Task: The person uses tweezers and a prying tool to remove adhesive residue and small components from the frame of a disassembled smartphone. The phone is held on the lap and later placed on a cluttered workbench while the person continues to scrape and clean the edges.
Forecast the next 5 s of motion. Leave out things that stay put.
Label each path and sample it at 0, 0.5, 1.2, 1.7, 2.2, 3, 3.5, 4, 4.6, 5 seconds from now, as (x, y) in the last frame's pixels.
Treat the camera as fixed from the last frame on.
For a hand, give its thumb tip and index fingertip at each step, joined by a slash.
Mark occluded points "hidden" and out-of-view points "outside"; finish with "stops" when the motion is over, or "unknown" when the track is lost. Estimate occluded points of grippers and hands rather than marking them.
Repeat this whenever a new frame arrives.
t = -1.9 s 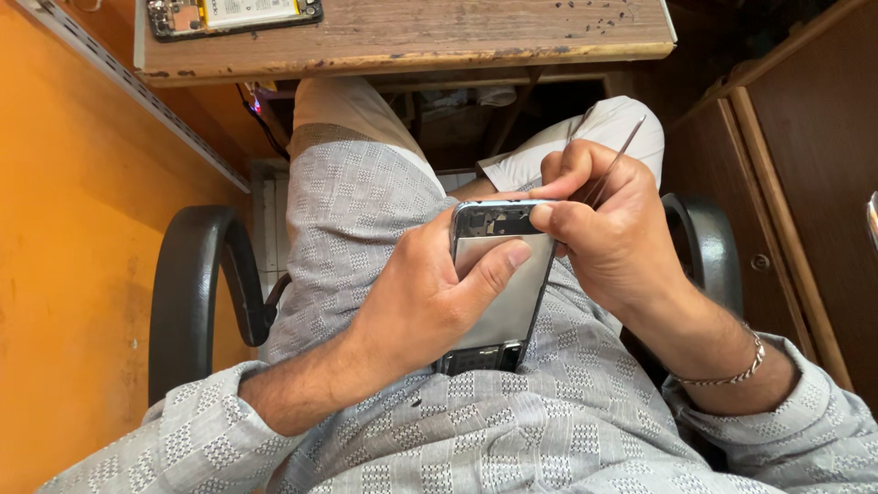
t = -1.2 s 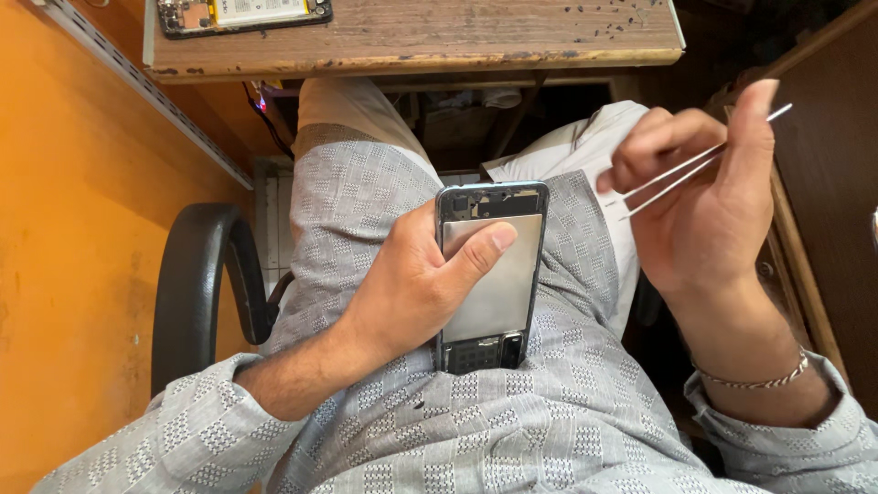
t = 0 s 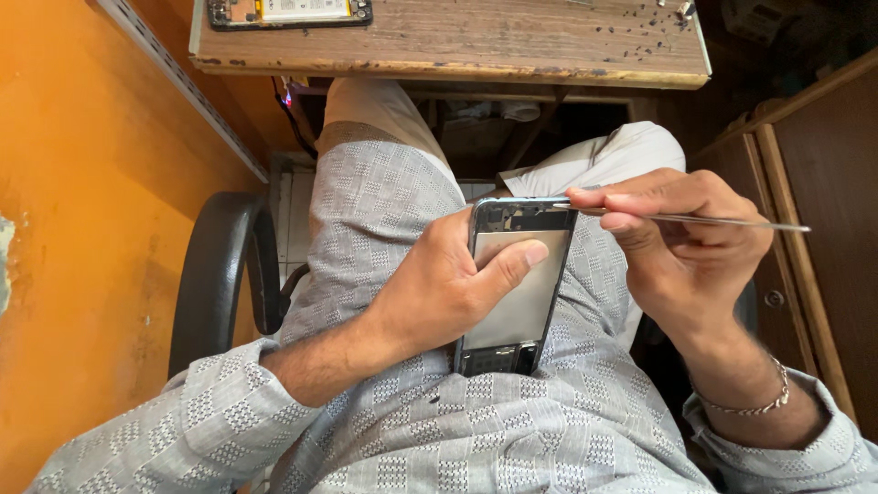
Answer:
smartphone with exposed silver battery: (513, 291) (517, 291) (565, 304) (533, 288) (563, 300) (633, 205) (632, 231) (635, 240) (647, 241) (626, 284)
metal tweezers: (683, 218) (689, 228) (791, 218) (683, 225) (680, 256) (780, 131) (761, 161) (765, 177) outside (864, 179)
left hand: (543, 254)/(532, 248) (540, 257)/(529, 249) (595, 259)/(583, 239) (559, 251)/(555, 226) (593, 264)/(579, 246) unknown
right hand: (612, 203)/(615, 199) (620, 212)/(626, 204) (706, 214)/(704, 197) (602, 201)/(613, 192) (571, 252)/(598, 231) (669, 155)/(682, 142) (664, 163)/(679, 153) (669, 173)/(690, 163) (757, 157)/(769, 146) (758, 182)/(767, 178)

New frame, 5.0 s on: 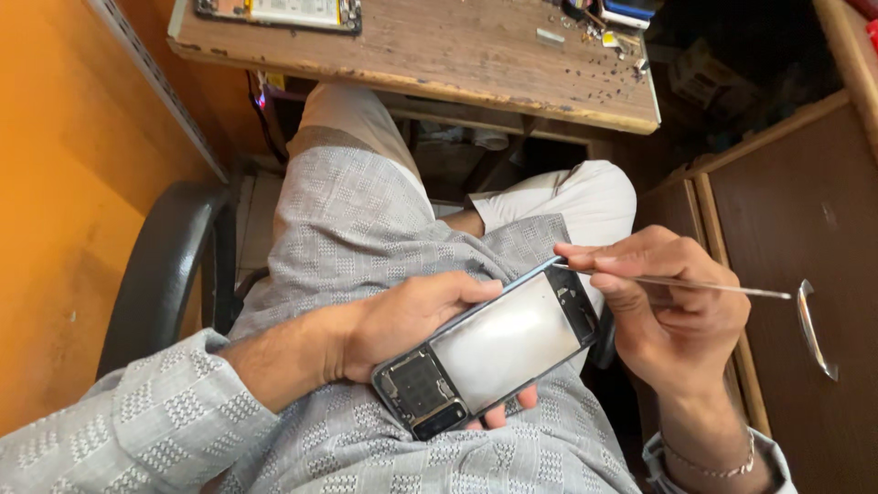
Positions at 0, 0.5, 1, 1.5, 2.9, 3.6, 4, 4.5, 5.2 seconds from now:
smartphone with exposed silver battery: (494, 349) (483, 367) (485, 367) (483, 368) (492, 362) (488, 368) (487, 367) (482, 377) (475, 385)
metal tweezers: (674, 281) (636, 284) (651, 276) (628, 286) hidden (640, 315) (625, 305) (594, 319) (579, 344)
left hand: (494, 288)/(546, 359) (490, 311)/(531, 379) (488, 313)/(534, 381) (489, 313)/(535, 379) (493, 257)/(546, 366) (494, 302)/(535, 383) (498, 298)/(538, 382) (498, 307)/(531, 383) (489, 313)/(521, 385)
right hand: (598, 271)/(606, 268) (566, 290)/(570, 282) (579, 284)/(580, 279) (564, 298)/(571, 293) (591, 270)/(604, 276) (578, 316)/(578, 293) (556, 308)/(558, 300) (527, 326)/(532, 316) (515, 339)/(516, 340)

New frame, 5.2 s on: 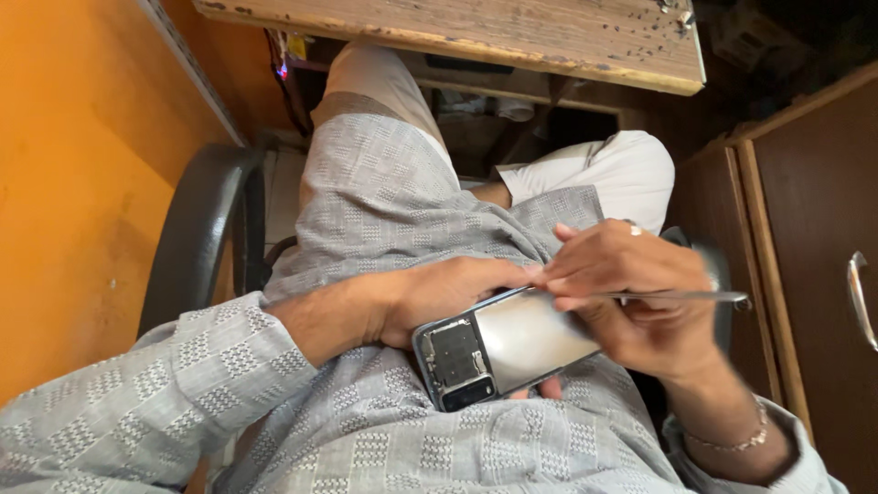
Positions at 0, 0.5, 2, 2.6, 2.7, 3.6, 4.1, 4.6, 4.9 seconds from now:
metal tweezers: (641, 295) (647, 282) (578, 331) (572, 334) (600, 319) (686, 332) (567, 402) (593, 380) (568, 408)
left hand: (535, 268)/(567, 344) (532, 271)/(565, 351) (520, 280)/(544, 316) (516, 278)/(540, 333) (513, 278)/(540, 329) (520, 284)/(551, 356) (516, 285)/(541, 333) (523, 288)/(549, 356) (523, 278)/(559, 338)
right hand: (567, 292)/(569, 292) (552, 290)/(560, 286) (521, 313)/(517, 312) (510, 328)/(505, 316) (509, 314)/(506, 305) (575, 334)/(582, 336) (524, 381)/(559, 369) (552, 355)/(568, 344) (561, 361)/(573, 354)

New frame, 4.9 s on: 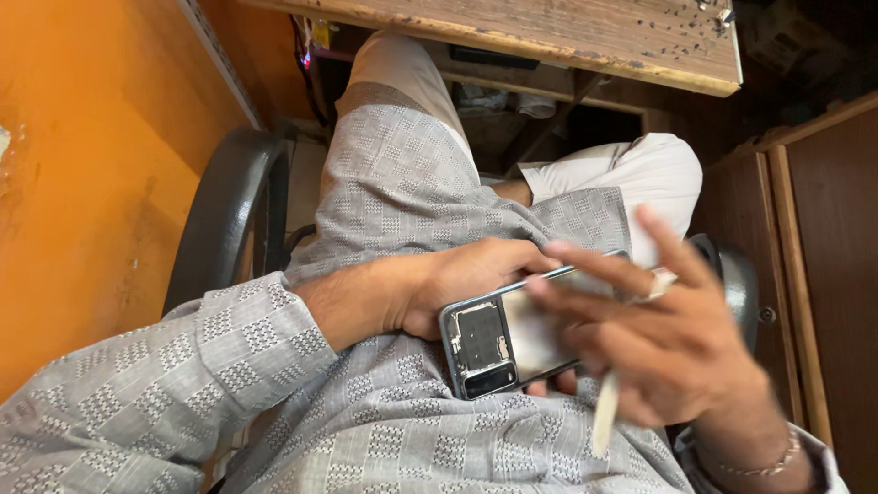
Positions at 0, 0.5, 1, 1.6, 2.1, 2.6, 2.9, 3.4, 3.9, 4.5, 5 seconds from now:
smartphone with exposed silver battery: (539, 328) (548, 322) (553, 333) (546, 346) (532, 351) (539, 348) (537, 348) (545, 353) (536, 352) (535, 346) (542, 353)
metal tweezers: (608, 398) (736, 337) (743, 322) (704, 304) (667, 311) (689, 305) (678, 310) (701, 305) (679, 311) (679, 278) (681, 287)
left hand: (557, 262)/(592, 328) (564, 270)/(589, 348) (566, 275)/(599, 362) (564, 281)/(586, 342) (544, 293)/(565, 326) (553, 288)/(573, 334) (548, 285)/(562, 336) (559, 291)/(576, 353) (554, 286)/(571, 342) (554, 280)/(576, 352) (562, 245)/(553, 293)
right hand: (604, 346)/(612, 343) (709, 293)/(679, 278) (680, 302)/(683, 278) (608, 301)/(612, 290) (583, 303)/(587, 299) (596, 298)/(601, 295) (584, 297)/(590, 296) (602, 306)/(608, 300) (587, 303)/(592, 298) (611, 288)/(610, 277) (607, 283)/(610, 263)

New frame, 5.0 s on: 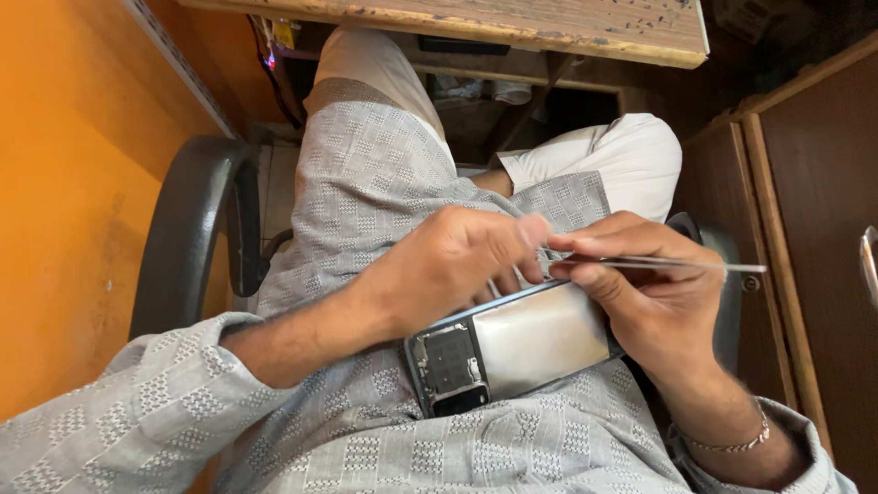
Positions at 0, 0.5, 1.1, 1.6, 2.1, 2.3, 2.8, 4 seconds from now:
smartphone with exposed silver battery: (519, 344) (533, 345) (544, 320) (547, 325) stops
metal tweezers: (656, 263) (679, 273) (676, 242) (714, 287) (670, 322) (661, 322) (659, 323) (676, 329)
left hand: (529, 230)/(528, 281) (541, 247)/(520, 266) (524, 209)/(521, 243) (524, 318)/(539, 296) (520, 325)/(537, 289) (514, 324)/(541, 288) (518, 330)/(536, 287) (518, 332)/(537, 294)
right hand: (580, 266)/(582, 244) (589, 270)/(590, 247) (605, 243)/(603, 219) (673, 276)/(654, 252) (619, 311)/(620, 293) (613, 315)/(613, 298) (602, 313)/(603, 302) (609, 312)/(614, 307)

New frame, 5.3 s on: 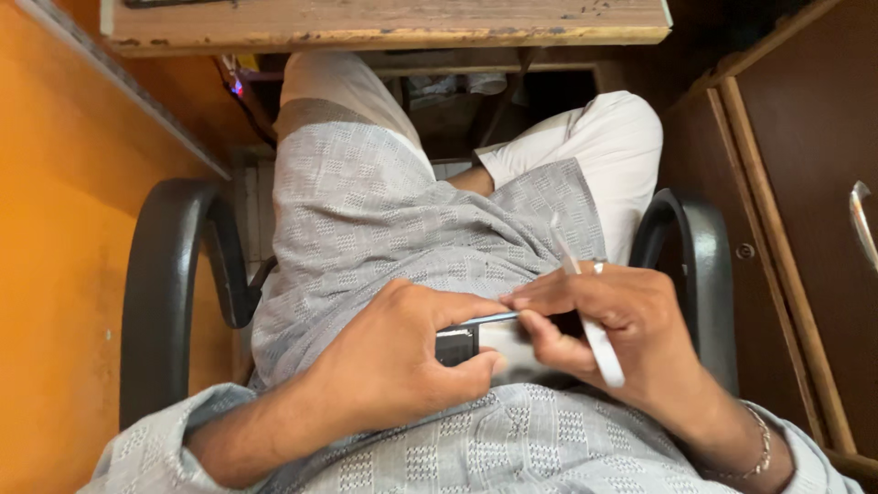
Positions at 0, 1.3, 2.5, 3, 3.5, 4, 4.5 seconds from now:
smartphone with exposed silver battery: (510, 350) (504, 348) (509, 347) (521, 340) (491, 268) (490, 242) outside
metal tweezers: (587, 309) (613, 321) (590, 336) (705, 283) (648, 247) (651, 243) (665, 38)
left hand: (486, 365)/(507, 327) (489, 358)/(506, 323) (494, 354)/(503, 327) (486, 339)/(500, 311) (419, 222)/(463, 239) (383, 207)/(448, 208) outside
right hand: (529, 320)/(534, 306) (544, 323)/(551, 301) (542, 366)/(524, 325) (644, 281)/(634, 259) (599, 243)/(573, 228) (601, 226)/(563, 217) (608, 23)/(569, 13)

